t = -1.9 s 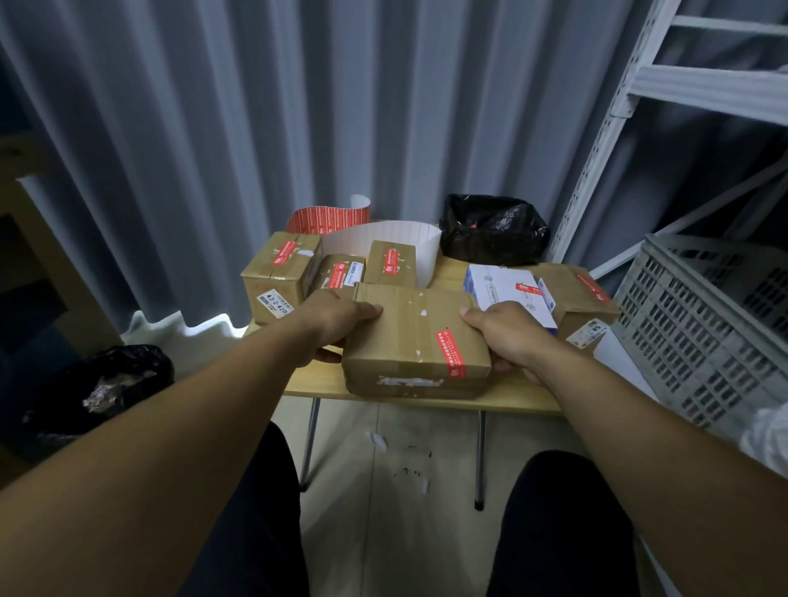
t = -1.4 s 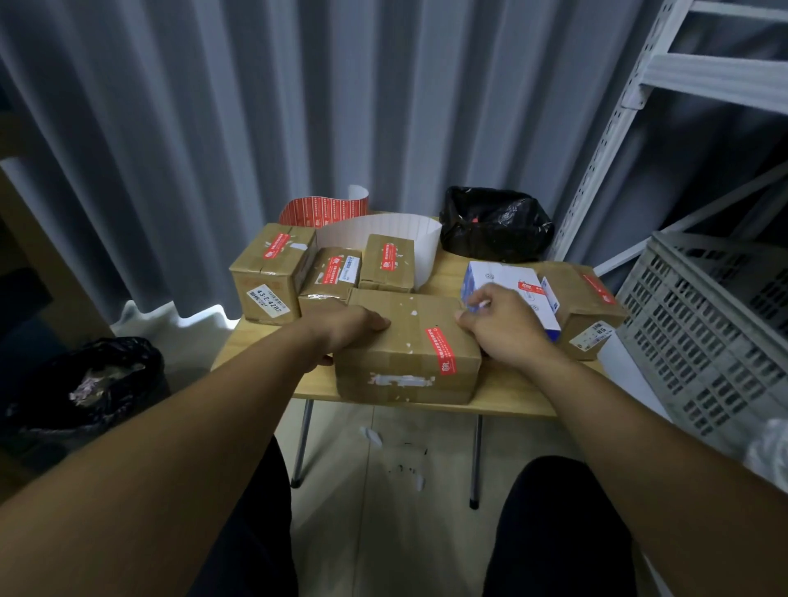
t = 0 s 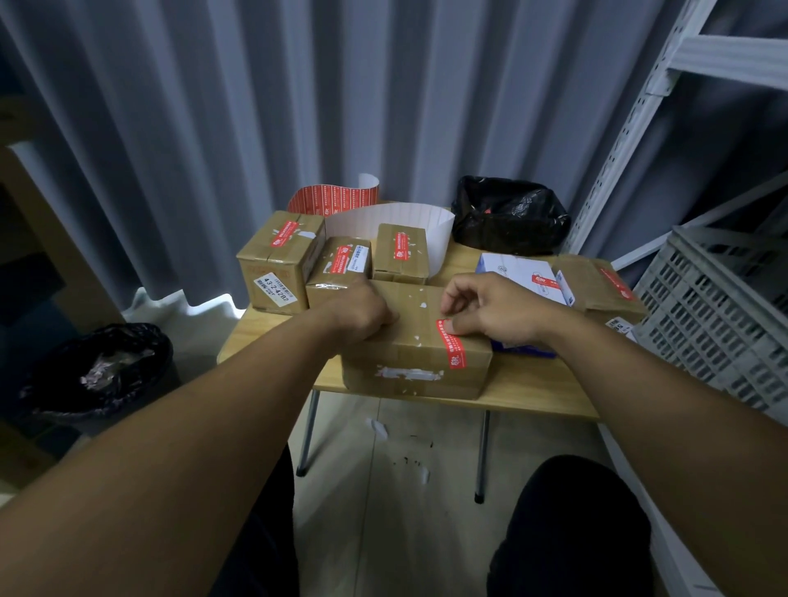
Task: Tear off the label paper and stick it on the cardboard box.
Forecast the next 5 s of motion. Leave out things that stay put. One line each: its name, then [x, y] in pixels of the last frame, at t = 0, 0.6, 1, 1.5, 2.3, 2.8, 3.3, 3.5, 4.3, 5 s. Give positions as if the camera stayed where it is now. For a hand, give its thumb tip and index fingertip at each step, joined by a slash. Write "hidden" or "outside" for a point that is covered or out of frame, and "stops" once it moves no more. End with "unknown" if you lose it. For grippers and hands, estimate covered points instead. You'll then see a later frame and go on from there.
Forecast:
large brown cardboard box with shipping label: [416, 342] [417, 343] [427, 351] [423, 350] [422, 353] [426, 351] [423, 354] [428, 348] stops
red label sticker: [452, 345] [454, 342] [457, 344] [457, 354] [459, 359] [453, 256] [464, 258] [490, 221] [451, 262] [424, 252]
left hand: [395, 310]/[380, 292] [393, 310]/[370, 279] [414, 342]/[430, 329] [398, 342]/[420, 321] [398, 345]/[419, 320] [374, 345]/[373, 287] [375, 332]/[361, 313] [377, 298]/[367, 309] [390, 255]/[381, 253] [407, 268]/[398, 266]
right hand: [442, 325]/[436, 315] [446, 311]/[447, 318] [451, 313]/[455, 322] [451, 330]/[460, 337] [453, 344]/[457, 349] [471, 321]/[466, 257] [460, 352]/[482, 246] [476, 310]/[501, 213] [468, 252]/[468, 245] [450, 243]/[452, 242]

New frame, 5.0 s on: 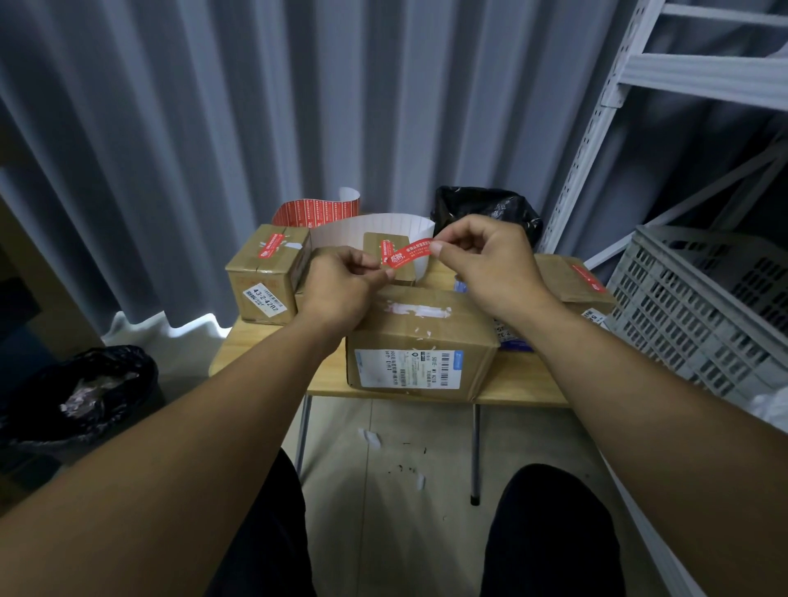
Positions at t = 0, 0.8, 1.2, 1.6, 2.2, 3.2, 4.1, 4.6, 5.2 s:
large brown cardboard box with shipping label: [421, 343] [421, 343] [421, 343] [421, 343] [421, 343] [416, 343] [418, 344] [410, 344] [401, 343]
red label sticker: [409, 254] [412, 254] [425, 278] [422, 301] [418, 309] [407, 310] [424, 312] [409, 310] [396, 309]
left hand: [393, 270]/[385, 268] [388, 253]/[388, 266] [397, 278]/[387, 270] [397, 289]/[387, 276] [389, 294]/[376, 275] [392, 291]/[378, 279] [388, 295]/[380, 282] [369, 292]/[373, 284] [357, 296]/[365, 291]
right hand: [432, 244]/[434, 243] [435, 253]/[440, 252] [449, 269]/[454, 279] [439, 288]/[449, 305] [443, 294]/[450, 302] [413, 294]/[475, 277] [462, 296]/[480, 268] [429, 295]/[464, 277] [380, 297]/[440, 283]

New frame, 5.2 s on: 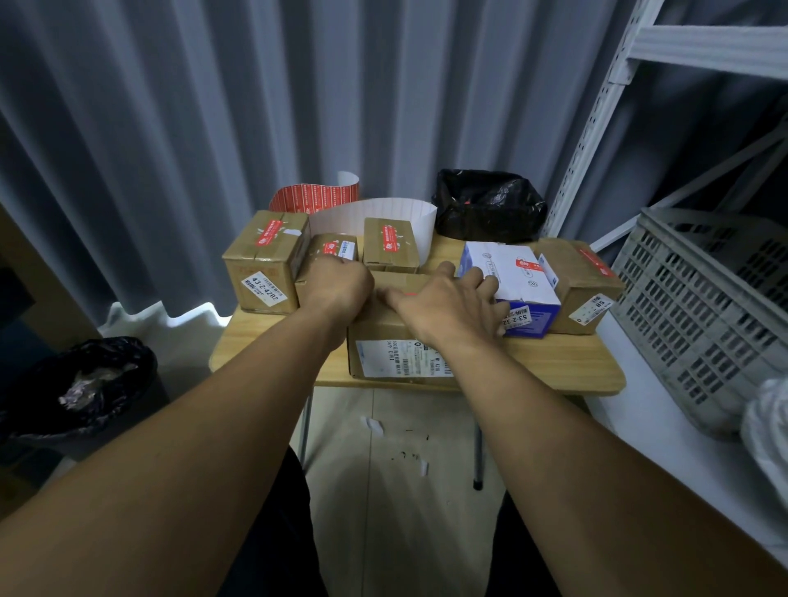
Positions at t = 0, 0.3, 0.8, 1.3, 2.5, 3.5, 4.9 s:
large brown cardboard box with shipping label: [409, 332] [406, 332] [414, 331] [420, 331] [423, 314] [439, 283] [496, 190]
red label sticker: [401, 297] [393, 297] [415, 299] [419, 300] [419, 302] [438, 287] [494, 188]
left hand: [360, 284]/[369, 278] [361, 289]/[374, 283] [358, 283]/[372, 279] [387, 279]/[360, 277] [387, 276]/[352, 260] [405, 285]/[377, 260] [459, 265]/[442, 220]
right hand: [384, 285]/[445, 269] [396, 281]/[448, 259] [448, 281]/[466, 254] [455, 283]/[494, 287] [439, 275]/[494, 284] [427, 273]/[506, 236] [493, 199]/[504, 178]

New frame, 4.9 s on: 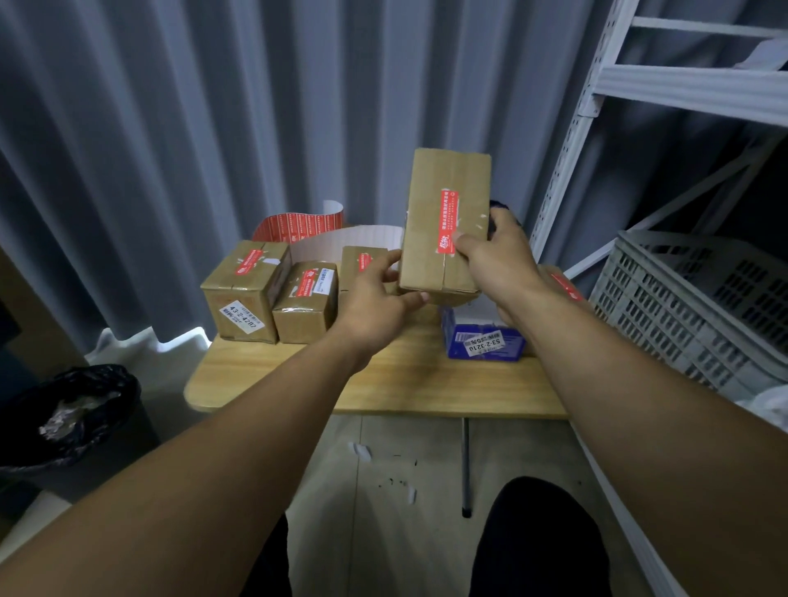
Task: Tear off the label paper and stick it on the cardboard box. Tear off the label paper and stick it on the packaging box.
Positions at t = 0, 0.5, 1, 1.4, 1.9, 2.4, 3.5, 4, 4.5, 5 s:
large brown cardboard box with shipping label: [446, 227] [433, 255] [420, 279] [416, 289] stops
red label sticker: [447, 223] [436, 241] [421, 261] [417, 268] stops
blue and white packaging box: [483, 330] [483, 330] [483, 330] [483, 330] [483, 330] [482, 302] [490, 304] [495, 304] [500, 304] [507, 313]
left hand: [425, 294]/[410, 251] [421, 295]/[403, 268] [406, 307]/[390, 274] [394, 306]/[395, 275] [420, 311]/[428, 284] [450, 343]/[452, 334] [489, 361]/[474, 335] [486, 365]/[469, 324] [486, 366]/[463, 322] [497, 360]/[469, 332]
right hand: [455, 230]/[466, 211] [439, 250]/[446, 244] [427, 265]/[436, 264] [437, 278]/[438, 271] [470, 320]/[470, 313] [475, 345]/[481, 305] [502, 322]/[512, 305] [500, 335]/[512, 306] [517, 340]/[522, 323] [524, 332]/[528, 321]

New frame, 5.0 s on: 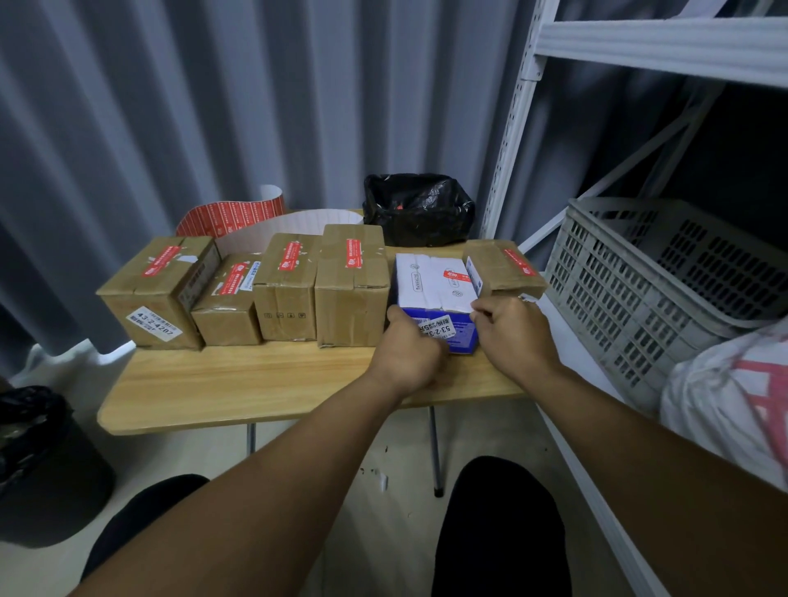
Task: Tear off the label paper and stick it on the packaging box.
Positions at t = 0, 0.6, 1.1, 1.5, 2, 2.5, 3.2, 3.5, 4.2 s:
blue and white packaging box: [436, 299] [402, 389] [398, 375] [353, 393] [312, 382] [327, 371] stops
red label sticker: [457, 276] [448, 315] [440, 350] [380, 383] [339, 380] stops
left hand: [443, 345]/[415, 318] [378, 352]/[368, 353] [395, 364]/[358, 352] [341, 353]/[326, 350] [318, 331]/[292, 336] [328, 323]/[296, 323] stops
right hand: [470, 314]/[475, 301] [438, 361]/[441, 372] [453, 335]/[467, 317] [421, 346]/[435, 359] [378, 349]/[373, 332] [368, 350]/[351, 356] [365, 356]/[351, 355] [364, 359]/[351, 355] [371, 359]/[354, 353]

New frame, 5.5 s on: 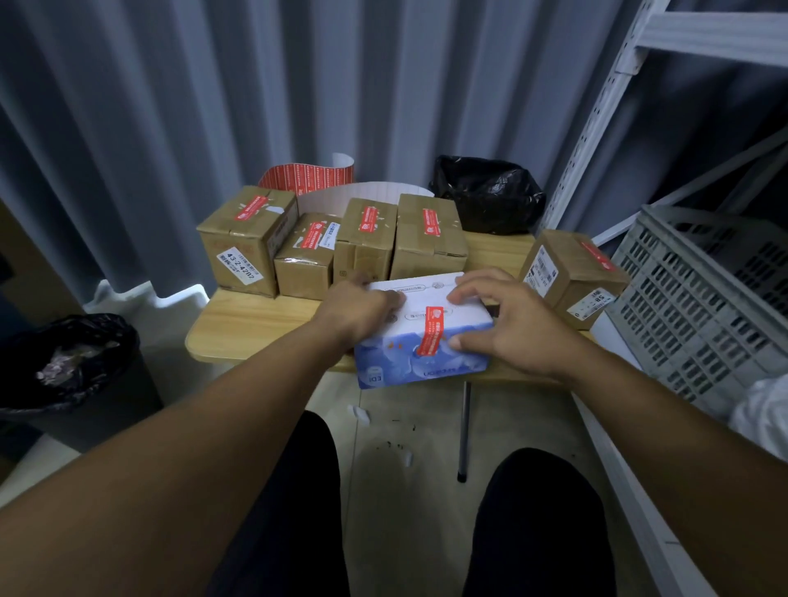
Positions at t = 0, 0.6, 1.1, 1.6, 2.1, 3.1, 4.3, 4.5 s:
blue and white packaging box: [422, 330] [415, 312] [417, 277] [414, 281] [410, 286] [410, 296] [416, 305] [416, 305]
red label sticker: [431, 331] [410, 301] [403, 277] [405, 285] [406, 290] [409, 301] [427, 315] [428, 317]
left hand: [401, 289]/[384, 292] [441, 242]/[412, 235] [403, 228]/[373, 229] [404, 230]/[358, 227] [407, 239]/[357, 229] [419, 254]/[362, 234] [438, 269]/[377, 228] [440, 270]/[378, 227]
right hand: [450, 336]/[450, 295] [427, 288]/[431, 227] [434, 279]/[440, 263] [428, 290]/[425, 271] [426, 294]/[434, 278] [429, 298]/[436, 300] [443, 317]/[450, 316] [444, 320]/[452, 319]

